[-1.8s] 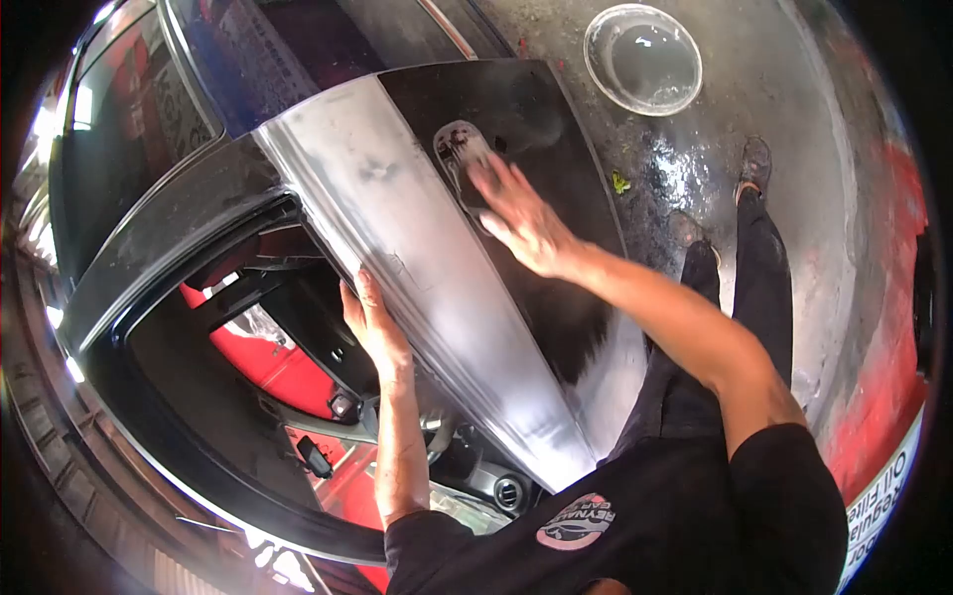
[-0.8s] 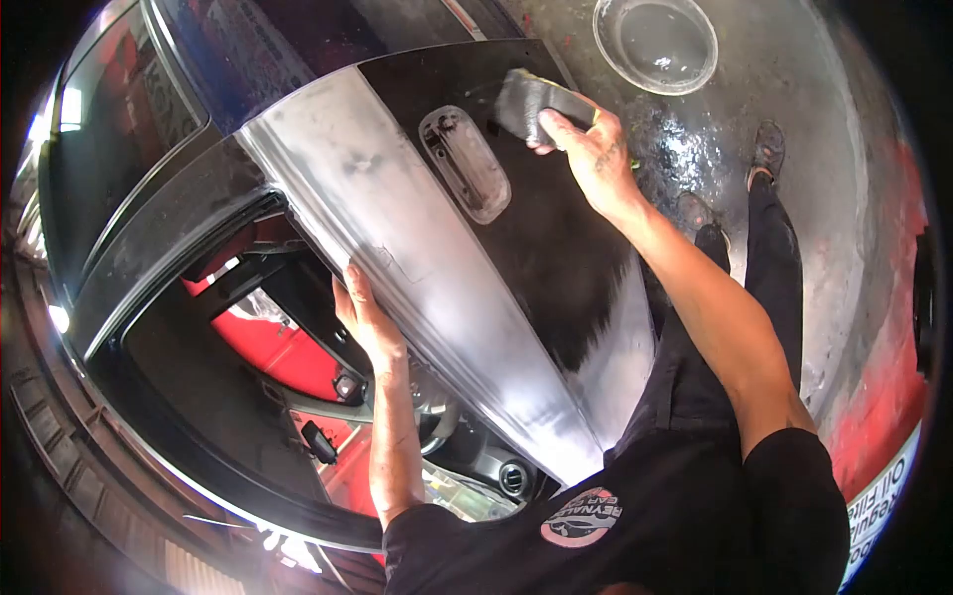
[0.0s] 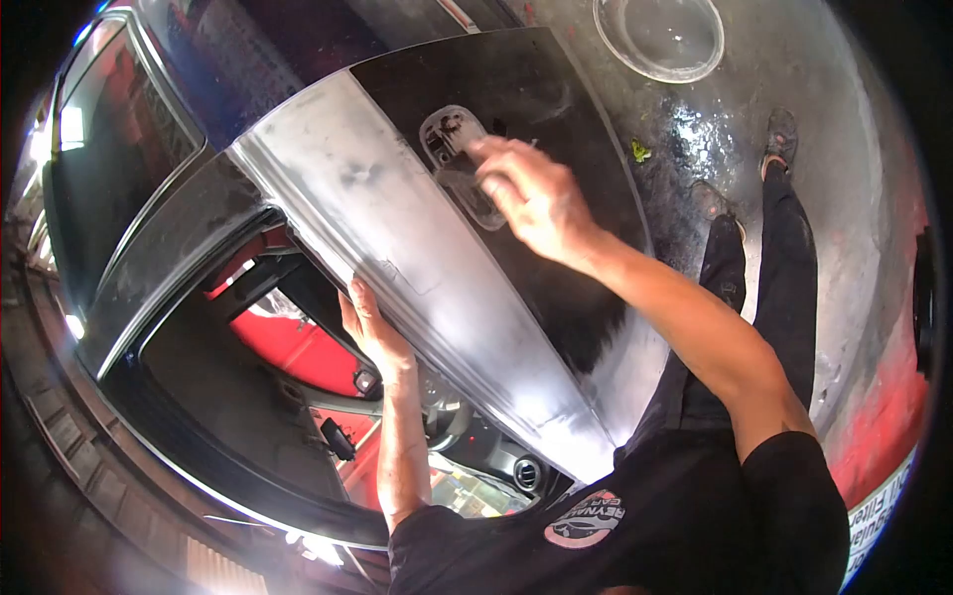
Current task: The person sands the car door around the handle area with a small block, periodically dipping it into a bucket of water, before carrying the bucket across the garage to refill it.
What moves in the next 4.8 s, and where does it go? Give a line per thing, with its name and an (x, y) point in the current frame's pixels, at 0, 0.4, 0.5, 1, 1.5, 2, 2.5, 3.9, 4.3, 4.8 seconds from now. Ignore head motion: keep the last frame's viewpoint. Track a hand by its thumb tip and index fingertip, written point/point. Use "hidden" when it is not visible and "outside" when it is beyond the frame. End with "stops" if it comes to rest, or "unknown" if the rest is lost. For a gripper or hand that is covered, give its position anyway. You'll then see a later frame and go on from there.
dark gray sandpaper sheet: (471, 184) (465, 188) (468, 196) (448, 163) (438, 158) (456, 181) (475, 111) (475, 114) (455, 105) (437, 121)
right hand: (492, 189)/(493, 176) (485, 225)/(468, 175) (481, 223)/(464, 169) (471, 202)/(454, 150) (470, 189)/(447, 137) (477, 197)/(454, 146) (500, 152)/(473, 123) (473, 123)/(465, 109) (453, 118)/(466, 104) (448, 122)/(456, 125)

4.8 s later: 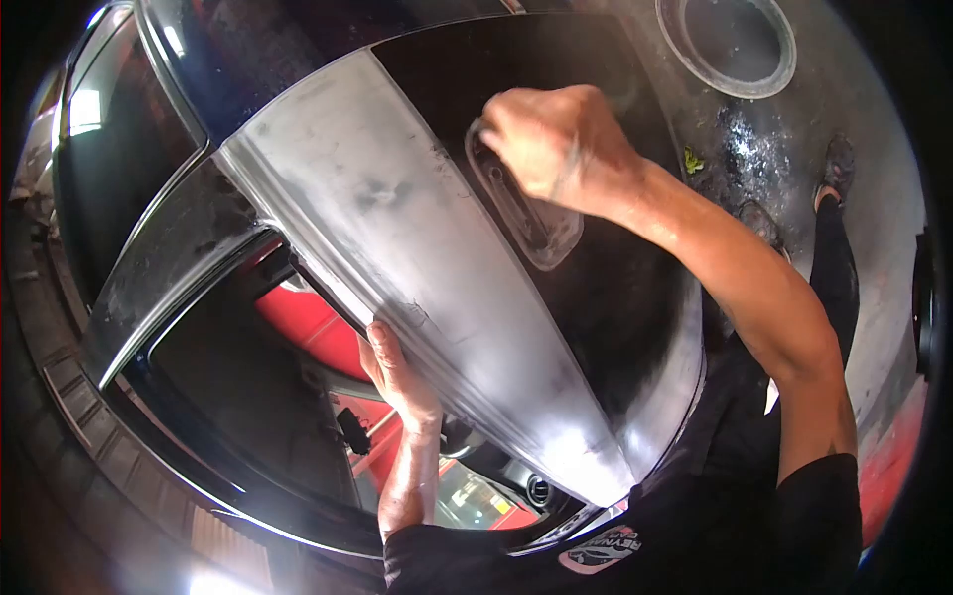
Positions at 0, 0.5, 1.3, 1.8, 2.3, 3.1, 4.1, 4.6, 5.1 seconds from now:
dark gray sandpaper sheet: (488, 126) (482, 142) (515, 126) (530, 180) (537, 160) (513, 124) (493, 134) (524, 124) (501, 138)
right hand: (503, 129)/(513, 134) (502, 131)/(509, 131) (498, 138)/(523, 137) (496, 141)/(502, 145) (509, 171)/(507, 170) (500, 135)/(524, 126) (504, 125)/(511, 133) (495, 129)/(513, 117) (499, 136)/(512, 132)

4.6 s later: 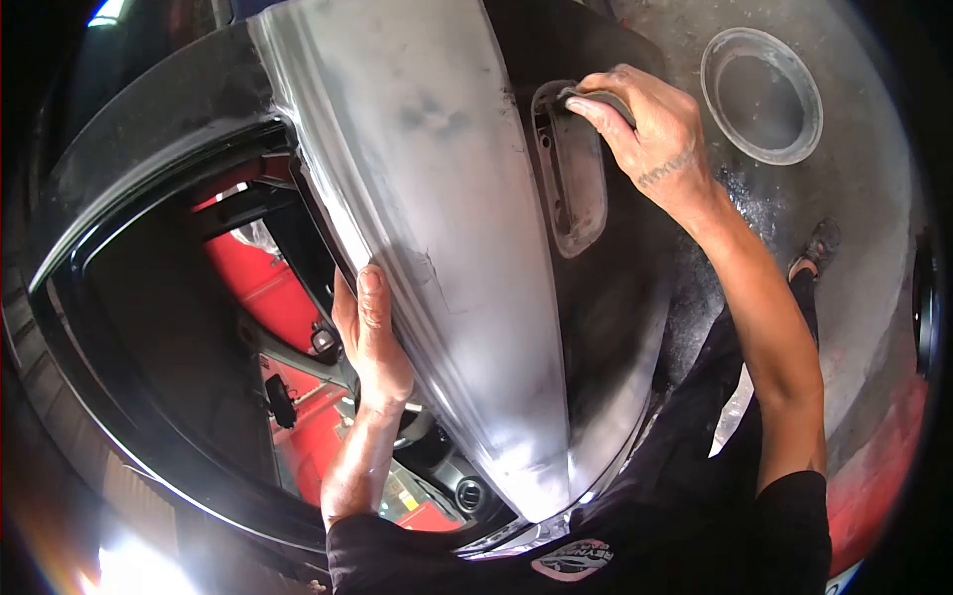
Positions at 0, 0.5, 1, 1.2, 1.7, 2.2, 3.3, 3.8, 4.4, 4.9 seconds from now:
dark gray sandpaper sheet: (605, 103) (574, 108) (589, 93) (647, 85) (611, 87) (603, 90) (616, 169) (613, 96) (614, 191) (620, 264)
right hand: (574, 97)/(597, 92) (569, 107)/(593, 105) (574, 96)/(596, 90) (609, 75)/(607, 55) (584, 90)/(614, 83) (580, 96)/(605, 91) (591, 125)/(615, 117) (587, 100)/(619, 95) (588, 151)/(622, 151) (606, 220)/(621, 217)

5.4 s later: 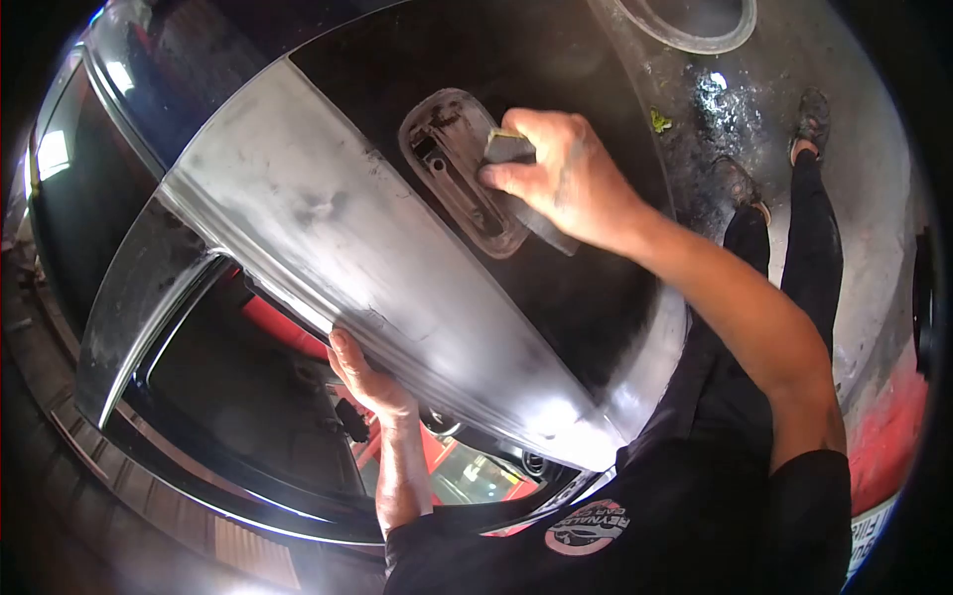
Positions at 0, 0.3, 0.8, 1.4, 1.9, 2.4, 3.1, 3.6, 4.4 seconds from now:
dark gray sandpaper sheet: (524, 196) (518, 189) (527, 199) (505, 221) (458, 134) (516, 182) (541, 239) (637, 106) (245, 374)
left hand: (329, 335)/(348, 296) (329, 336)/(346, 297) (332, 335)/(347, 295) (328, 336)/(345, 299) (326, 333)/(357, 310) (325, 333)/(341, 295) (331, 329)/(347, 303) (323, 332)/(336, 308) (263, 385)/(255, 355)
right hand: (498, 177)/(521, 159) (495, 192)/(518, 177) (498, 192)/(521, 172) (469, 197)/(495, 185) (447, 126)/(470, 114) (476, 142)/(507, 128) (496, 214)/(515, 199) (592, 73)/(577, 50) (184, 352)/(203, 324)

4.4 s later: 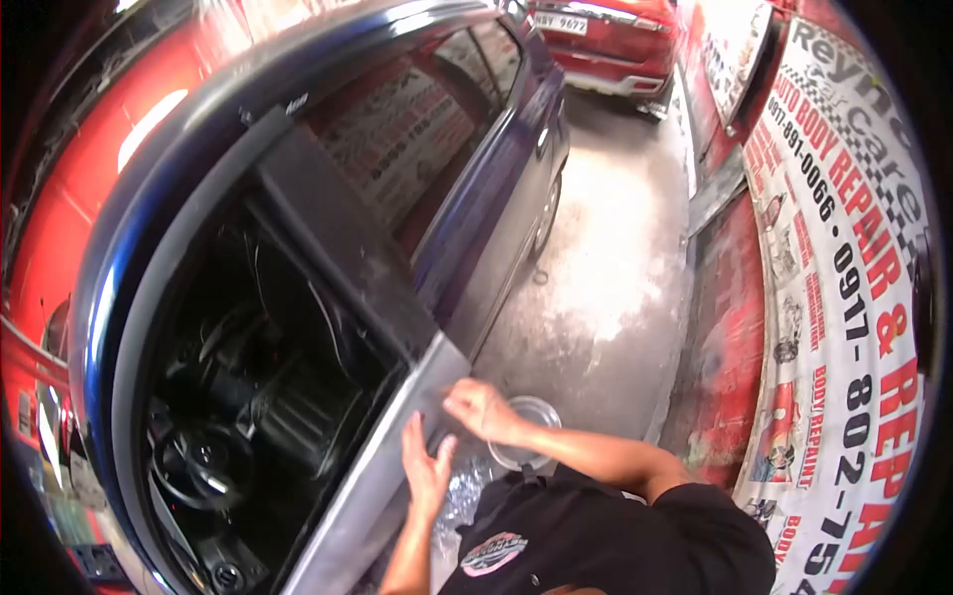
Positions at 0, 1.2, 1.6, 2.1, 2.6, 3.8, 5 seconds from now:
dark gray sandpaper sheet: (439, 427) (500, 504) (492, 515) (506, 516) (554, 527) (494, 503) (469, 421)
left hand: (447, 437)/(415, 415) (507, 502)/(501, 499) (493, 506)/(489, 506) (512, 521)/(505, 522) (561, 528)/(559, 530) (493, 513)/(488, 506) (456, 429)/(464, 426)
right hand: (448, 405)/(449, 406) (610, 376)/(598, 367) (805, 453)/(779, 477) (843, 399)/(836, 412) (784, 244)/(780, 254) (497, 491)/(475, 502) (409, 445)/(372, 444)

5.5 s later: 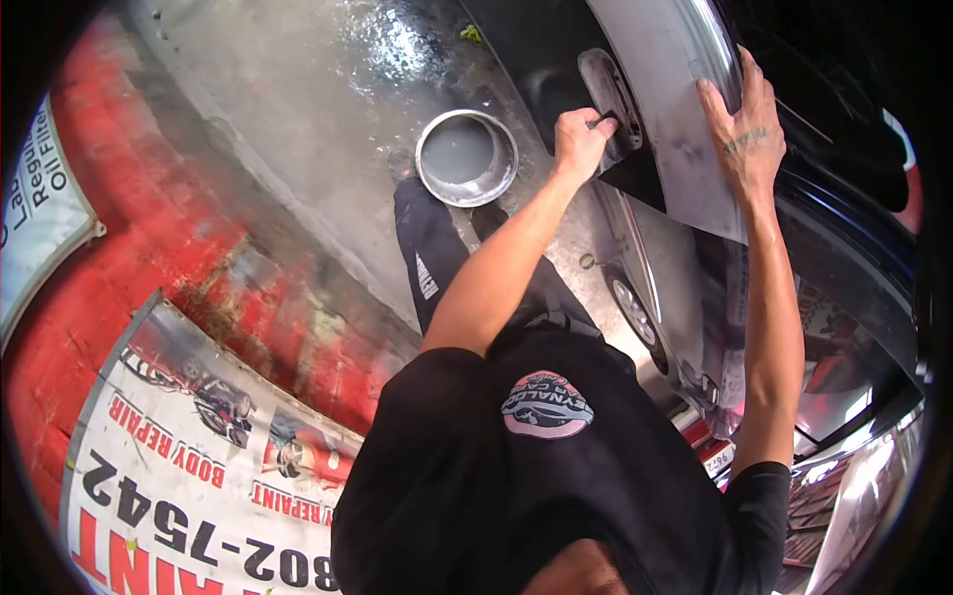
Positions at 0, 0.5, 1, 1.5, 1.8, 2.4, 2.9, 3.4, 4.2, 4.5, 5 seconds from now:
dark gray sandpaper sheet: (609, 140) (621, 146) (615, 128) (617, 127) (612, 123) (619, 161) (622, 161) (603, 161) (616, 150) (614, 147) (597, 133)
left hand: (616, 127)/(607, 132) (620, 132)/(614, 138) (621, 126)/(611, 129) (624, 127)/(618, 131) (616, 121)/(608, 129) (619, 142)/(609, 141) (640, 173)/(616, 140) (617, 137)/(612, 135) (624, 130)/(622, 121) (622, 127)/(614, 119) (603, 109)/(595, 107)

